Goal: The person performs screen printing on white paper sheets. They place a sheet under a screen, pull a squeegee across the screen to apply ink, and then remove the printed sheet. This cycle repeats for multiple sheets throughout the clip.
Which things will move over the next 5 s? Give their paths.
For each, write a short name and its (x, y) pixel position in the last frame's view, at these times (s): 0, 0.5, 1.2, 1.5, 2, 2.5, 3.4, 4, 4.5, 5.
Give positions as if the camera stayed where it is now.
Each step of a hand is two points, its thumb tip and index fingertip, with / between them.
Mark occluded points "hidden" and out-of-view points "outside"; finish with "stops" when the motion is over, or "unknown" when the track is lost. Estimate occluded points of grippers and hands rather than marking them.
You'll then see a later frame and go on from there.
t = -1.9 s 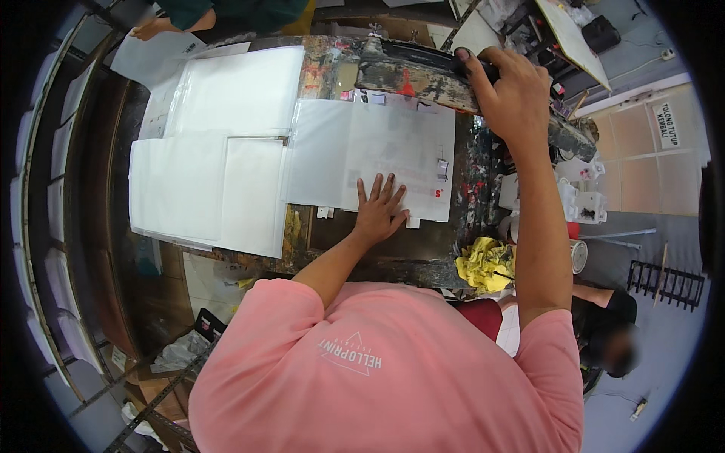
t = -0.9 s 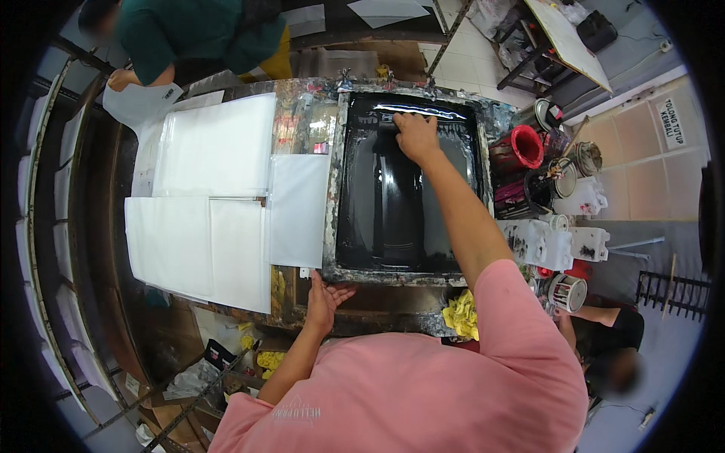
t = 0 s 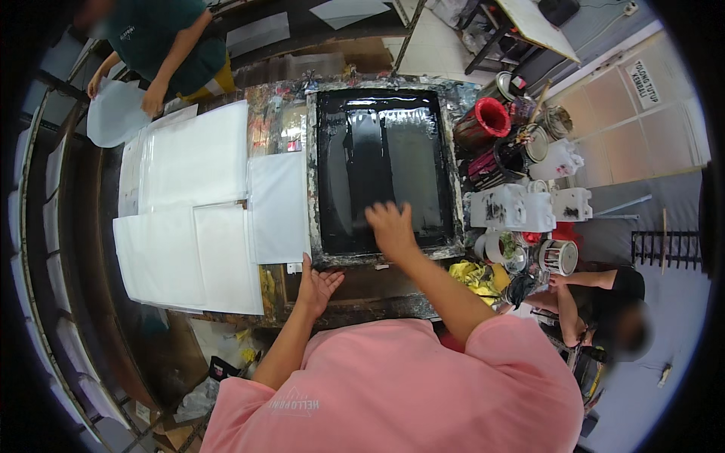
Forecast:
ink-stained screen printing frame: (382, 172) (383, 168) (358, 134) (364, 131) (370, 148) (379, 141) (382, 134) (385, 170) (385, 172) (381, 160)
black squeegee: (379, 212) (387, 217) (399, 122) (394, 123) (394, 141) (385, 114) (391, 110) (384, 234) (374, 136) (396, 199)
translucent white sheet: (278, 208) (278, 208) (325, 210) (325, 210) (287, 252) (67, 247) stops
translucent white sheet: hidden hidden hidden hidden hidden (340, 204) (333, 202) (282, 206) stops
left hand: (302, 252)/(325, 261) (305, 263)/(331, 258) (271, 245)/(260, 239) (266, 243)/(253, 235) (268, 211)/(255, 196) (357, 251)/(355, 233) (373, 248)/(366, 221) (291, 249)/(331, 252) (293, 249)/(323, 257) (290, 264)/(316, 231)
right hand: (378, 220)/(368, 205) (378, 231)/(381, 208) (371, 127)/(404, 113) (364, 123)/(400, 111) (366, 142)/(403, 133) (356, 126)/(399, 106) (359, 115)/(394, 87) (388, 250)/(378, 233) (373, 156)/(367, 144) (373, 208)/(394, 189)

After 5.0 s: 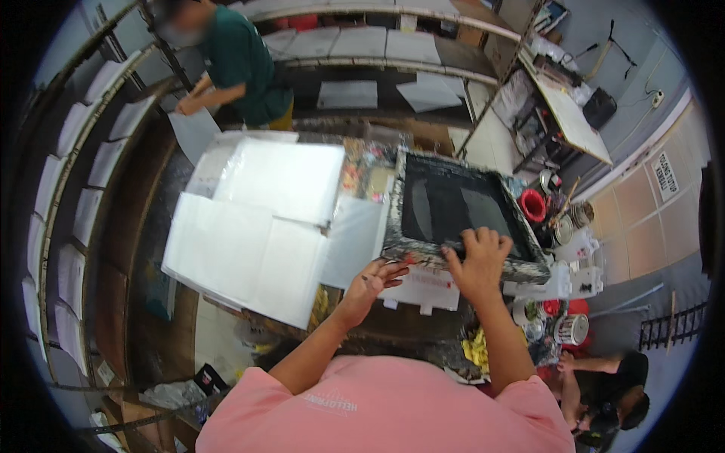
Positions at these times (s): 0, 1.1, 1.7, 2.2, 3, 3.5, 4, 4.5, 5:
ink-stained screen printing frame: (459, 215) (463, 194) (456, 194) (455, 191) (440, 178) (448, 179) (443, 176) (441, 176) (445, 183)
black squeegee: (462, 246) (473, 195) (480, 185) (481, 182) hidden hidden hidden hidden hidden
translucent white sheet: (357, 243) (316, 222) (149, 218) stops
stack of white sheets: (219, 243) (219, 243) (219, 243) (219, 243) (228, 252) (226, 244) (230, 253) (229, 252) (222, 251)
left hand: (375, 275)/(395, 260) (246, 213)/(239, 217) (259, 309)/(249, 315) (249, 282)/(237, 295) (187, 237)/(175, 225) (194, 236)/(187, 228) (188, 235)/(182, 231) stops
right hand: (445, 249)/(462, 239) (458, 189)/(478, 190) (470, 178)/(486, 179) (469, 177)/(484, 173) (505, 199)/(513, 198) (507, 196)/(519, 197) (503, 197)/(515, 197) stops

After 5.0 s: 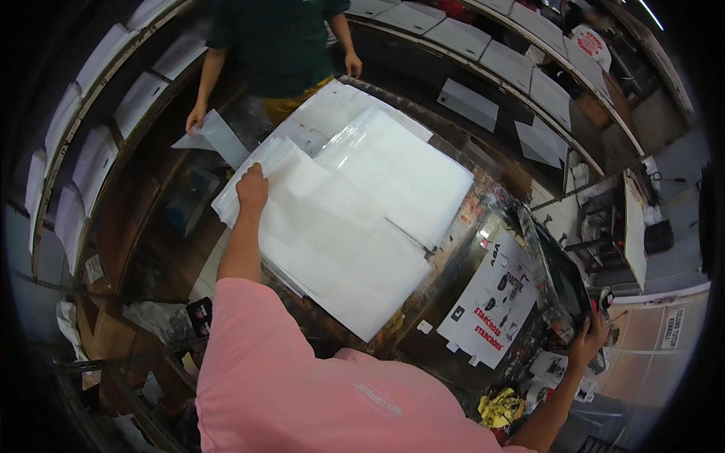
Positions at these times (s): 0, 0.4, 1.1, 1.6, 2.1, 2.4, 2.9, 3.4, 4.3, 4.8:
ink-stained screen printing frame: (555, 275) (564, 293) (595, 313) (584, 306) (584, 308) (576, 310) (583, 305) (583, 309) (579, 314) (579, 316)
black squeegee: hidden (588, 310) (594, 284) (596, 292) (598, 298) (591, 298) (594, 293) (591, 292) (587, 296) (586, 297)
stack of white sheets: (300, 221) (256, 235) (537, 385) (554, 334) (537, 334) (522, 343) (503, 317) (513, 321) (505, 319) (503, 320)
left hand: (264, 180)/(257, 170) (197, 139)/(185, 118) (401, 223)/(395, 213) (416, 251)/(413, 243) (416, 245)/(409, 236) (418, 244)/(411, 229) (494, 277)/(501, 260) (496, 289)/(504, 272) (480, 350)/(493, 337) (483, 352)/(497, 341)
right hand: (587, 317)/(591, 315) (586, 306)/(593, 305) (590, 286)/(592, 281) (593, 291)/(598, 288) (597, 292)/(599, 289) (590, 296)/(594, 288) (591, 291)/(595, 293) (591, 290)/(595, 289) (585, 295)/(590, 292) (583, 297)/(589, 292)

